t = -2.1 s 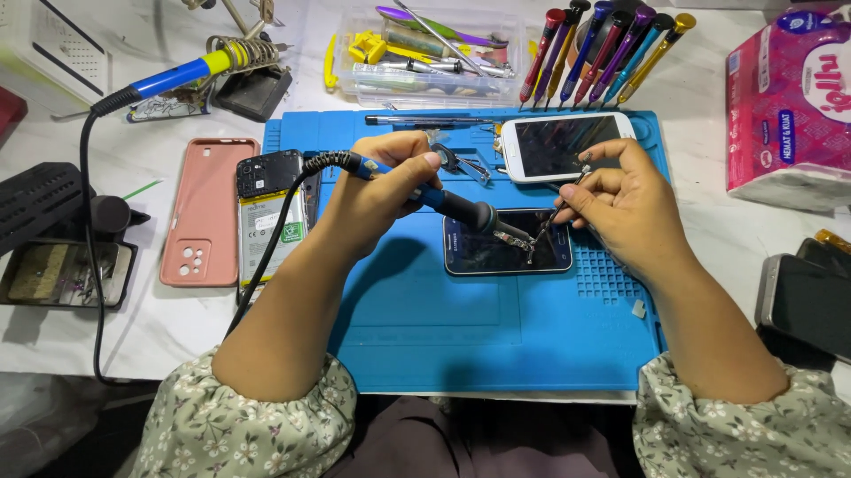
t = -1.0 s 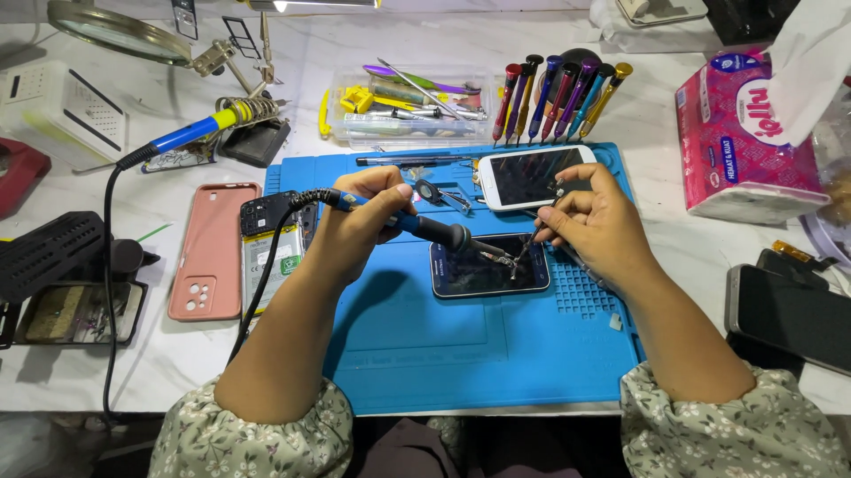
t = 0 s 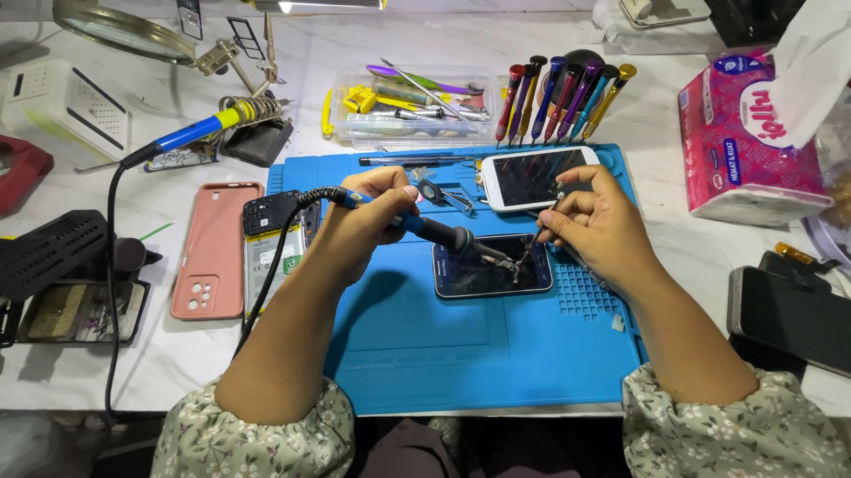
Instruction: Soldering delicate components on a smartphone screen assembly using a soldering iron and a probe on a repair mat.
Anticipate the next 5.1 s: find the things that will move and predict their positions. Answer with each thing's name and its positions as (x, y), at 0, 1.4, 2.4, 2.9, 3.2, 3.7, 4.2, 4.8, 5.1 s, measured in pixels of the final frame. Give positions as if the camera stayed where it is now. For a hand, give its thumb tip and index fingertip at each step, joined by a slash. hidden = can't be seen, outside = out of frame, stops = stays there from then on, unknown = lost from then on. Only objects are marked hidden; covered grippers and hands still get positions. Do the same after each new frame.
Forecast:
blue and black soldering iron: (416, 224) (419, 226) (404, 207) (404, 209) (407, 211) stops
left hand: (417, 187)/(407, 213) (428, 194)/(411, 220) (400, 172)/(395, 198) (401, 172)/(397, 199) (404, 173)/(400, 201) stops

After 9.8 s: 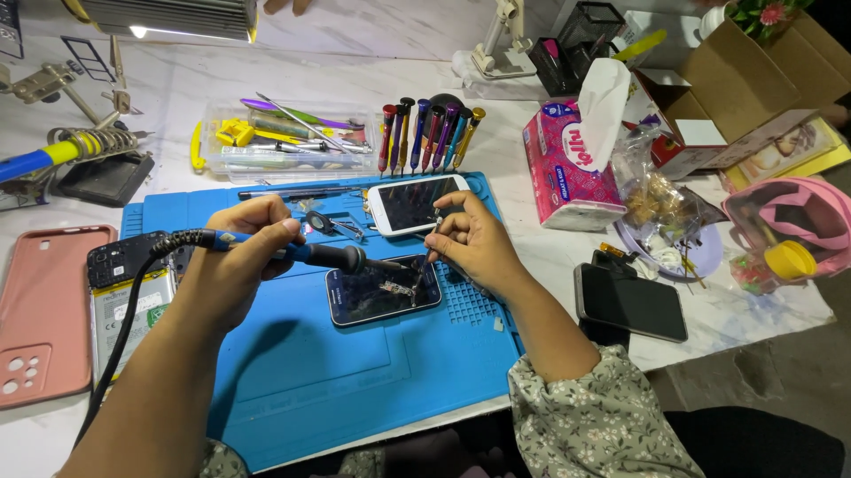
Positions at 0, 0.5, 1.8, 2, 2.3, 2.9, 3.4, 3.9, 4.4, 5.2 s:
blue and black soldering iron: (306, 252) (299, 252) (311, 260) (311, 264) (312, 265) (311, 267) stops
left hand: (298, 221)/(289, 249) (293, 222)/(285, 248) (312, 225)/(295, 256) (315, 230)/(298, 259) (316, 232)/(302, 258) (317, 236)/(301, 261) (317, 236)/(298, 262) (318, 235)/(299, 261) (316, 238)/(286, 266) (310, 234)/(292, 267)

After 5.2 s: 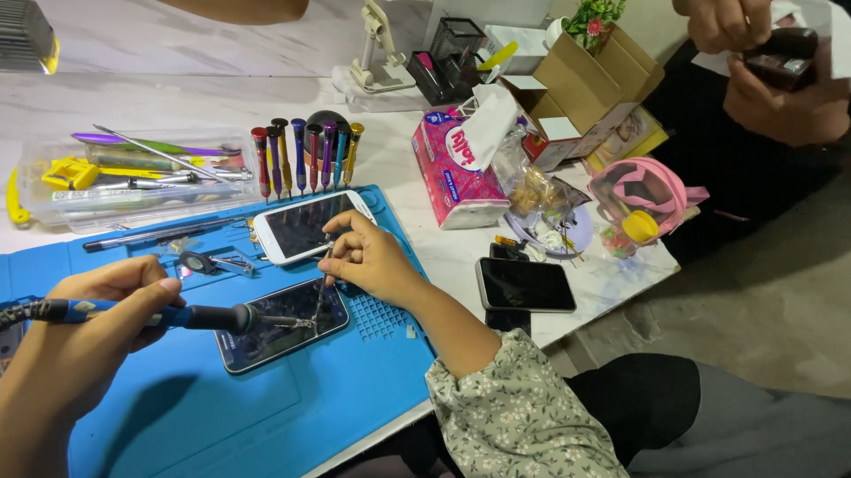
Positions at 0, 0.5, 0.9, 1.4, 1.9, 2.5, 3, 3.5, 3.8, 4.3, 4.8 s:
left hand: (181, 277)/(162, 317) (180, 277)/(153, 317) (184, 275)/(143, 314) (191, 274)/(171, 308) (190, 276)/(173, 308) (193, 277)/(178, 306) (193, 277)/(178, 306) (184, 275)/(169, 306) stops

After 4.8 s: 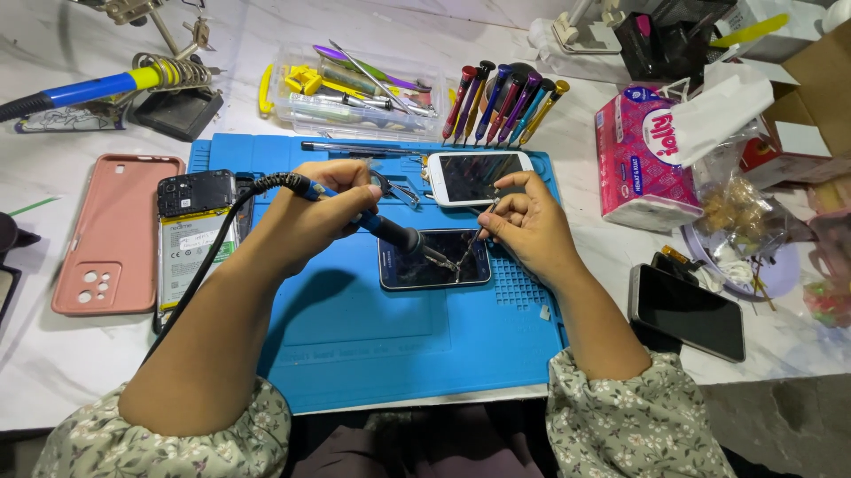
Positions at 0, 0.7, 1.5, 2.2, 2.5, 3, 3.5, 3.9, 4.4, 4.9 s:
thin metal probe tool: (477, 234) (477, 235) (481, 231) (478, 232) (482, 231) (487, 218) (485, 232) (490, 234) (481, 231) (482, 233)
left hand: (383, 189)/(364, 213) (382, 188)/(363, 215) (378, 183)/(358, 211) (379, 177)/(359, 209) (376, 169)/(362, 211) (376, 173)/(369, 207) (372, 163)/(363, 198) (373, 163)/(369, 198) (377, 166)/(370, 203) (387, 176)/(370, 212)
right hand: (482, 216)/(498, 184) (483, 216)/(499, 183) (496, 200)/(508, 178) (491, 202)/(504, 180) (496, 200)/(510, 178) (500, 195)/(513, 171) (497, 205)/(507, 183) (500, 214)/(510, 188) (496, 201)/(504, 179) (492, 201)/(503, 179)

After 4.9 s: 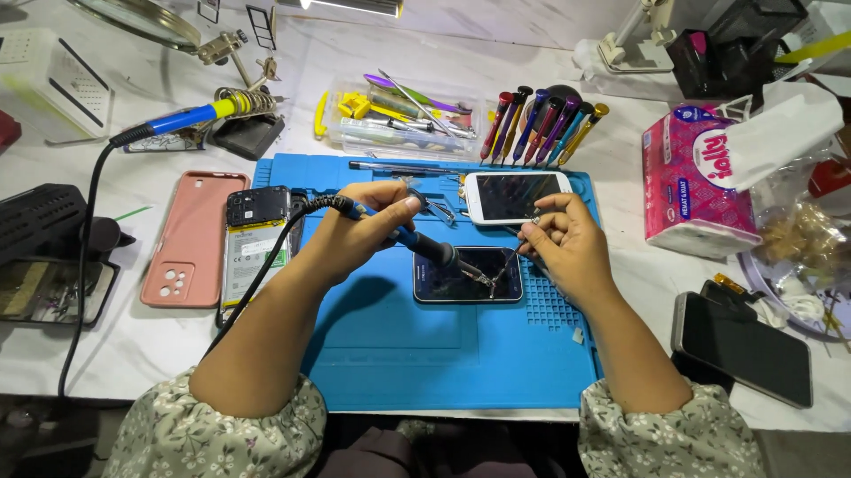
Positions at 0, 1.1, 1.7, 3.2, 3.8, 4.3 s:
left hand: (421, 199)/(404, 232) (407, 208)/(399, 242) (412, 209)/(402, 243) (430, 211)/(406, 243) stops

